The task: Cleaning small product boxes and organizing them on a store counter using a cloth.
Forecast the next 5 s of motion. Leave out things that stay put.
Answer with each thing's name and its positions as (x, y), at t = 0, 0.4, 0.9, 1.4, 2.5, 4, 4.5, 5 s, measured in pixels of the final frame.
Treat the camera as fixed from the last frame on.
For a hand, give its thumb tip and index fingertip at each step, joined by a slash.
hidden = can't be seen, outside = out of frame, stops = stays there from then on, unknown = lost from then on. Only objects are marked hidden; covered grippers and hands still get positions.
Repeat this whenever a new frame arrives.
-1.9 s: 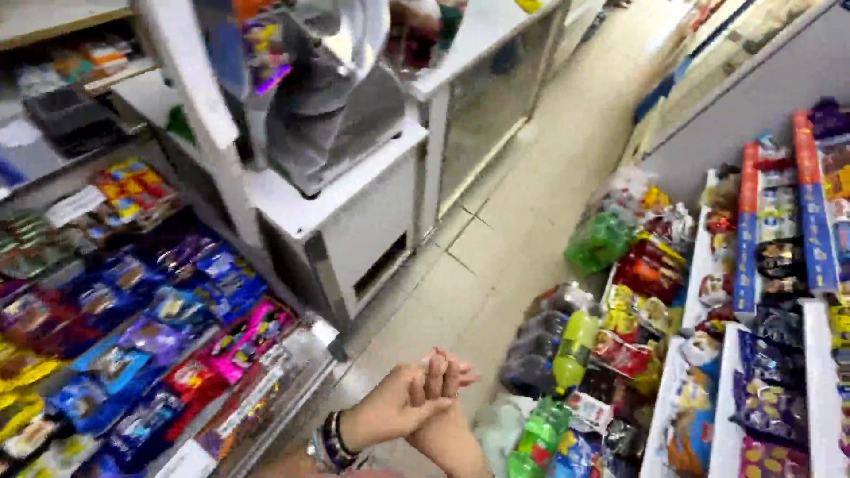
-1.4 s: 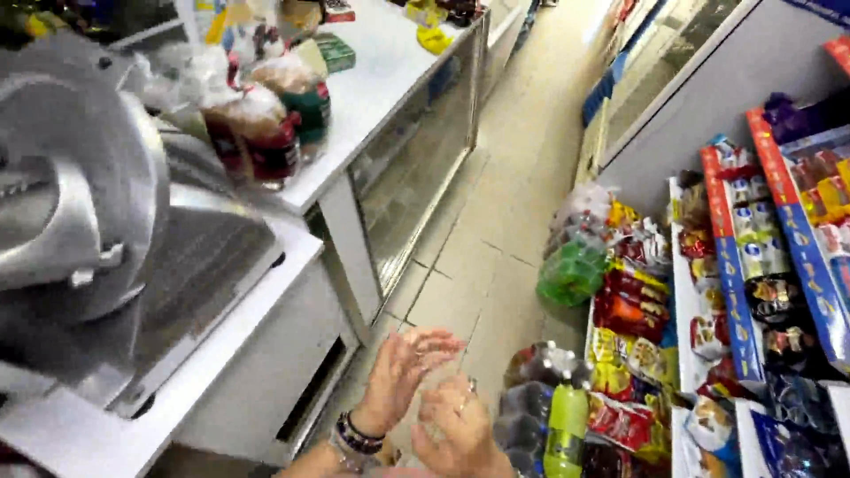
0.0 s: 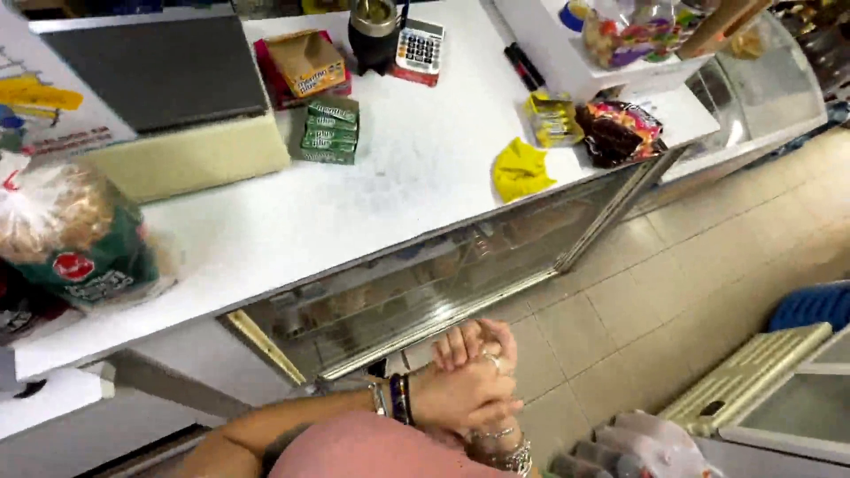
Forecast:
yellow cleaning cloth: (521, 170) (521, 170) (521, 170) (521, 170) (521, 170) (568, 181) (551, 157) (452, 130)
yellow cardboard display box: (554, 121) (554, 121) (554, 121) (555, 115) (471, 133) (504, 119) (447, 63) (402, 146)
bunch of yellow candy packs: (555, 125) (555, 125) (555, 125) (555, 123) (407, 176) (399, 176) stops
left hand: (512, 395)/(472, 400) (533, 271)/(509, 291) (555, 135)/(552, 134) (559, 156)/(549, 103) (427, 206)/(382, 162) (498, 153)/(514, 142) (418, 84)/(409, 65) (360, 153)/(357, 150)
right hand: (523, 390)/(487, 327) (539, 217)/(478, 235) (566, 162)/(578, 145) (565, 153)/(577, 130) (491, 160)/(497, 151) (570, 182)/(576, 178) (540, 165)/(557, 143) (459, 149)/(442, 126)

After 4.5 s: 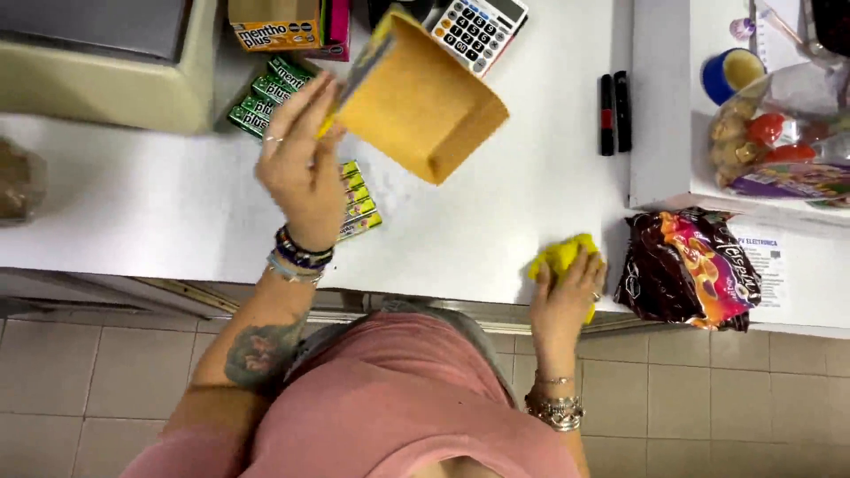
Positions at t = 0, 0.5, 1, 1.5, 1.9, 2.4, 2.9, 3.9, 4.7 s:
yellow cleaning cloth: (563, 262) (461, 163) (611, 392) (503, 265) (477, 218) (469, 202) (454, 220) (461, 253) (502, 282)
yellow cardboard display box: (418, 100) (314, 187) (464, 235) (469, 229) stops
left hand: (337, 123)/(335, 87) (219, 185)/(237, 172) (438, 187)/(438, 191) (454, 288)/(454, 211) (457, 280)/(461, 187) (447, 279)/(452, 182) (452, 291)/(453, 184) (447, 284)/(459, 189) (437, 268)/(442, 262)
right hand: (542, 266)/(583, 249) (458, 189)/(448, 151) (620, 406)/(610, 381) (497, 283)/(491, 250) (471, 228)/(470, 202) (466, 222)/(477, 205) (444, 235)/(442, 208) (478, 263)/(466, 252) (519, 283)/(545, 249)

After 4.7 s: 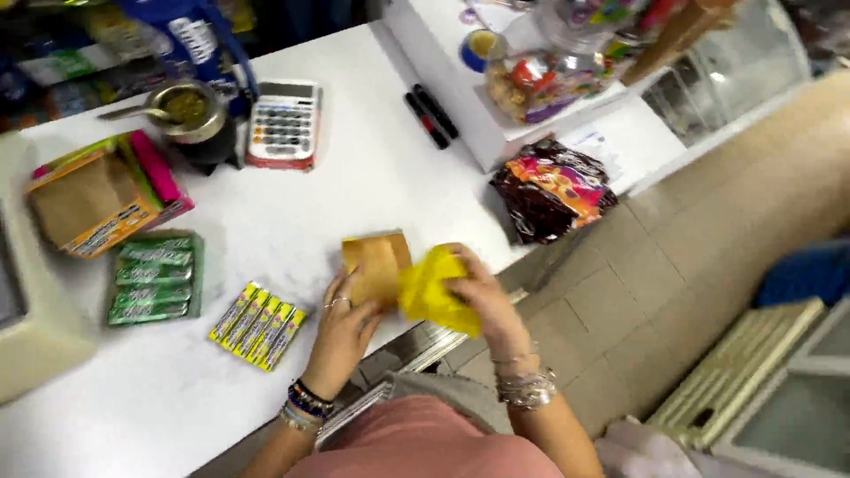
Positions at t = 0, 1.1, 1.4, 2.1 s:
yellow cleaning cloth: (437, 289) (383, 279) (441, 247) (346, 280)
yellow cardboard display box: (377, 270) (388, 271) (445, 246) (345, 275)
left hand: (378, 315)/(378, 308) (382, 317)/(376, 315) (440, 299)/(422, 286) (289, 351)/(227, 298)
right hand: (444, 282)/(448, 244) (396, 299)/(392, 273) (444, 290)/(443, 261) (381, 303)/(372, 308)

